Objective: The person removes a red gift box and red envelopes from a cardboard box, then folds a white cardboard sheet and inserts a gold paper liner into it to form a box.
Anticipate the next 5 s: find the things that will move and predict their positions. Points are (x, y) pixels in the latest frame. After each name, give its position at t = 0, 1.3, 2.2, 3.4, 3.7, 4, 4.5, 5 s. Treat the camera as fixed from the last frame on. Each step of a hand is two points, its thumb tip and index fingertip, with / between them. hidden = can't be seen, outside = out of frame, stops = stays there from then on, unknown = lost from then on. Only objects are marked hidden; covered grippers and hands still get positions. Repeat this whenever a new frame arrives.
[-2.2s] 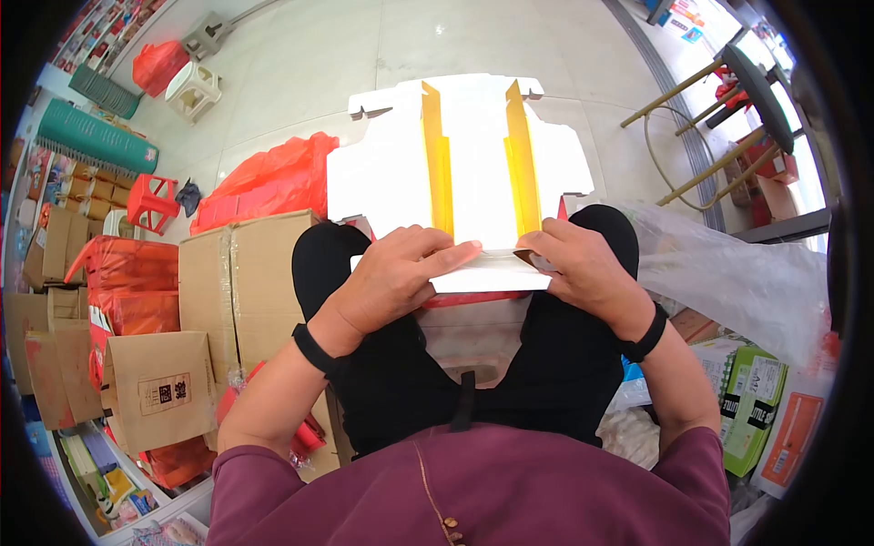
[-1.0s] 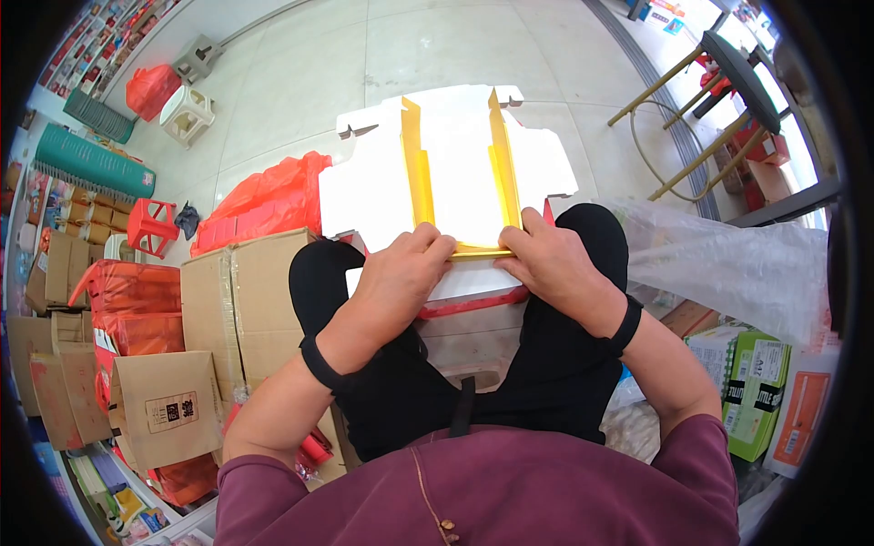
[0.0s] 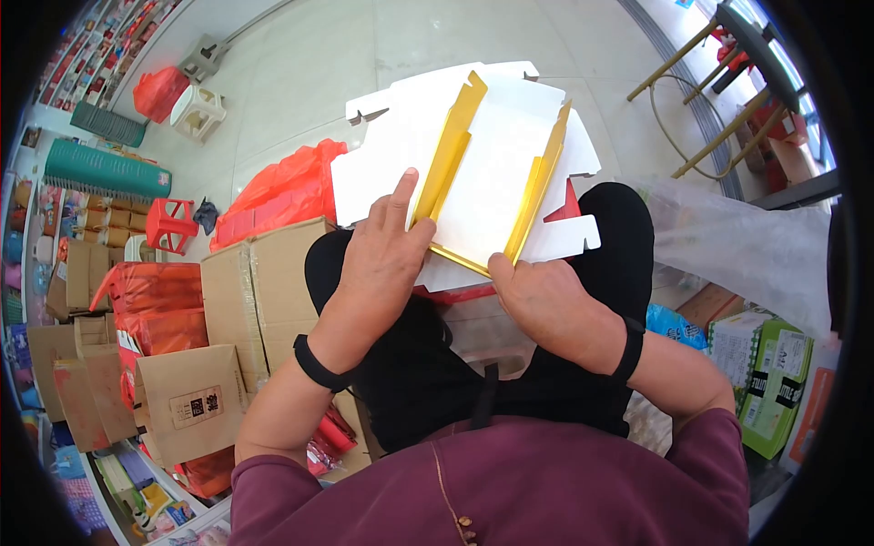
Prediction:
gold and white folded cardboard tray: (492, 177) (456, 213) (448, 197) (449, 183) (449, 181) (450, 180) (447, 181) (452, 176)
left hand: (414, 245)/(418, 230) (372, 234)/(394, 214) (423, 266)/(419, 253) (442, 245)/(447, 235) (446, 244)/(449, 233) (445, 246)/(447, 235) (411, 301)/(411, 275) (407, 265)/(425, 224)
right hand: (512, 289)/(511, 277) (563, 231)/(546, 210) (503, 246)/(517, 245) (490, 242)/(506, 239) (499, 246)/(499, 235) (500, 248)/(500, 234) (495, 240)/(507, 234) (495, 238)/(508, 234)

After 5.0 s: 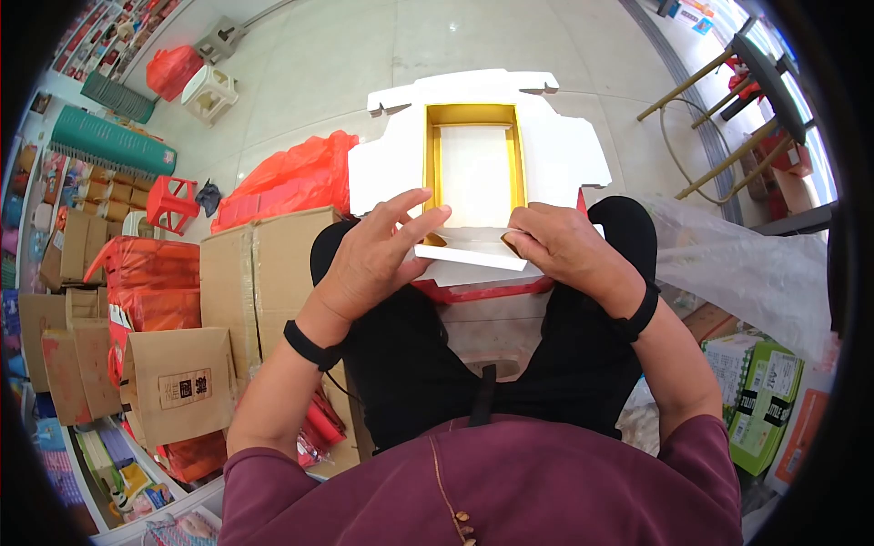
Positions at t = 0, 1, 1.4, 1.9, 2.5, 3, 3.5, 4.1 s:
gold and white folded cardboard tray: (474, 173) (494, 179) (499, 177) (495, 172) (486, 178) (278, 171) (278, 256) (283, 252)
left hand: (420, 258)/(444, 217) (442, 266)/(486, 234) (463, 247)/(480, 225) (466, 239)/(471, 206) (460, 246)/(464, 238) (328, 229)/(316, 223) (307, 265)/(302, 270) (437, 297)/(429, 239)
right hand: (510, 237)/(522, 235) (540, 265)/(536, 249) (529, 245)/(538, 242) (526, 242)/(538, 198) (533, 250)/(543, 236) (493, 228)/(474, 180) (545, 263)/(542, 226) (571, 268)/(572, 227)

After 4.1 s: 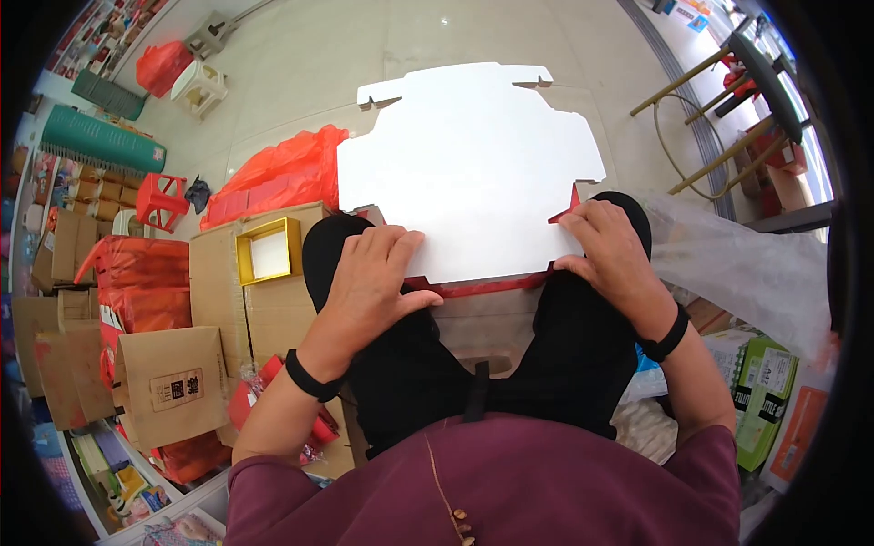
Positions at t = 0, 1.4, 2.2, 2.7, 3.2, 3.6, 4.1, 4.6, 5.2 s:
left hand: (428, 295)/(420, 236) (428, 233)/(418, 223) (432, 199)/(416, 201) (440, 203)/(414, 200) (457, 208)/(428, 200) (458, 204)/(429, 202) (450, 205)/(421, 195) (437, 208)/(412, 201) (437, 218)/(490, 205)
right hand: (565, 265)/(566, 223) (540, 213)/(544, 207) (529, 194)/(538, 195) stops

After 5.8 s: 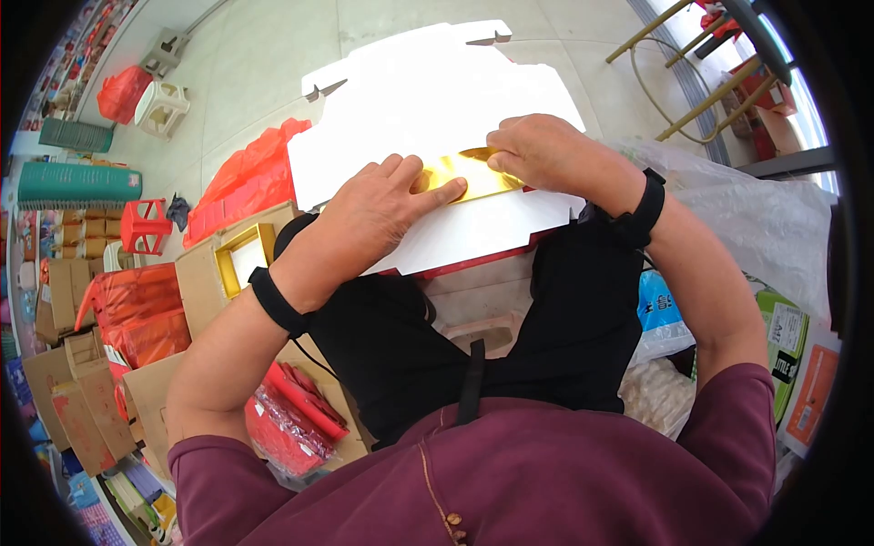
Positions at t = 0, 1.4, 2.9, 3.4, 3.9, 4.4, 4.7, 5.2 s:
white die-cut cardboard sheet with gold back: (434, 117) (420, 108) (429, 101) (432, 85) (446, 149) (419, 140) (425, 124) (423, 111)
left hand: (398, 201)/(465, 182) (397, 183)/(404, 157) (398, 172)/(379, 132) (391, 151)/(393, 140) (329, 108)/(342, 95) (366, 251)/(375, 223) (413, 221)/(410, 204) (421, 190)/(390, 202)
right hand: (496, 158)/(503, 158) (497, 156)/(475, 139) (506, 188)/(503, 139) (585, 133)/(582, 75) (500, 248)/(481, 231) (500, 242)/(477, 227) (487, 208)/(487, 194) (474, 169)/(491, 163)

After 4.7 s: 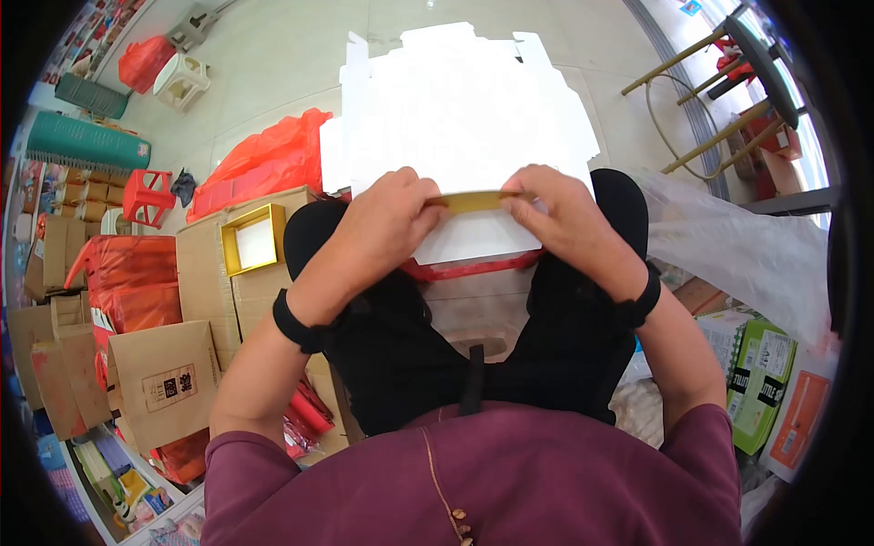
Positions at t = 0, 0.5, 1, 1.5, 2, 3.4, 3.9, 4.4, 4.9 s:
white die-cut cardboard sheet with gold back: (462, 123) (458, 112) (457, 112) (459, 107) (456, 95) (467, 92) (488, 116) (463, 161) (445, 139)
left hand: (439, 211)/(437, 196) (447, 184)/(415, 193) (449, 189)/(428, 180) (451, 209)/(451, 176) (433, 166)/(433, 138) (435, 163)/(422, 130) (411, 154)/(436, 150) (432, 191)/(441, 174) (407, 235)/(412, 215)
right hand: (509, 208)/(511, 195) (499, 172)/(514, 169) (497, 179)/(510, 168) (511, 194)/(507, 169) (506, 152)/(504, 135) (546, 191)/(535, 155) (611, 153)/(597, 119) (516, 251)/(494, 224) (517, 218)/(508, 209)

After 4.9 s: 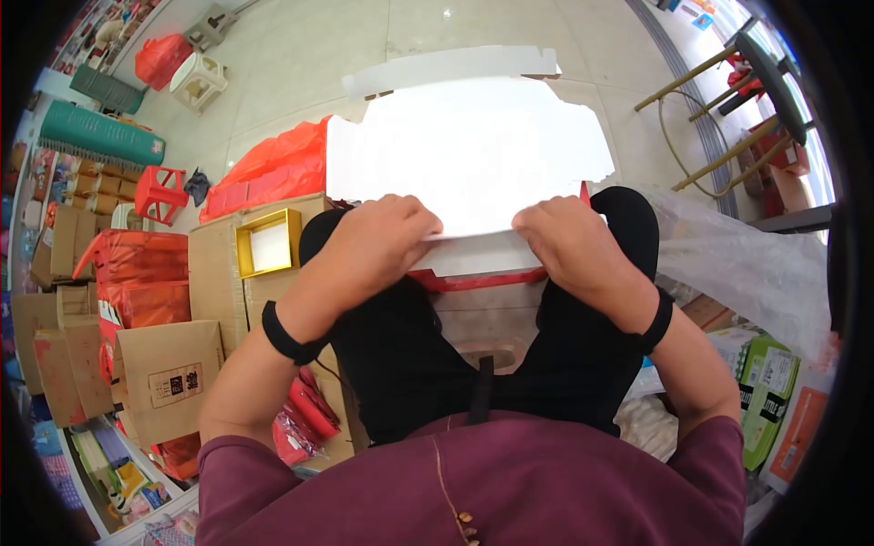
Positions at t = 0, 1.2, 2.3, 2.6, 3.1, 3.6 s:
white die-cut cardboard sheet with gold back: (467, 154) (463, 130) (466, 134) stops
left hand: (426, 247)/(432, 228) (441, 203)/(415, 204) (437, 225)/(441, 192) (442, 227)/(444, 195) (437, 211)/(448, 189) (448, 212)/(463, 178)
right hand: (534, 234)/(526, 225) (506, 186)/(516, 178) (515, 195)/(513, 163) (520, 205)/(514, 187) (527, 199)/(515, 183) (515, 199)/(503, 177)

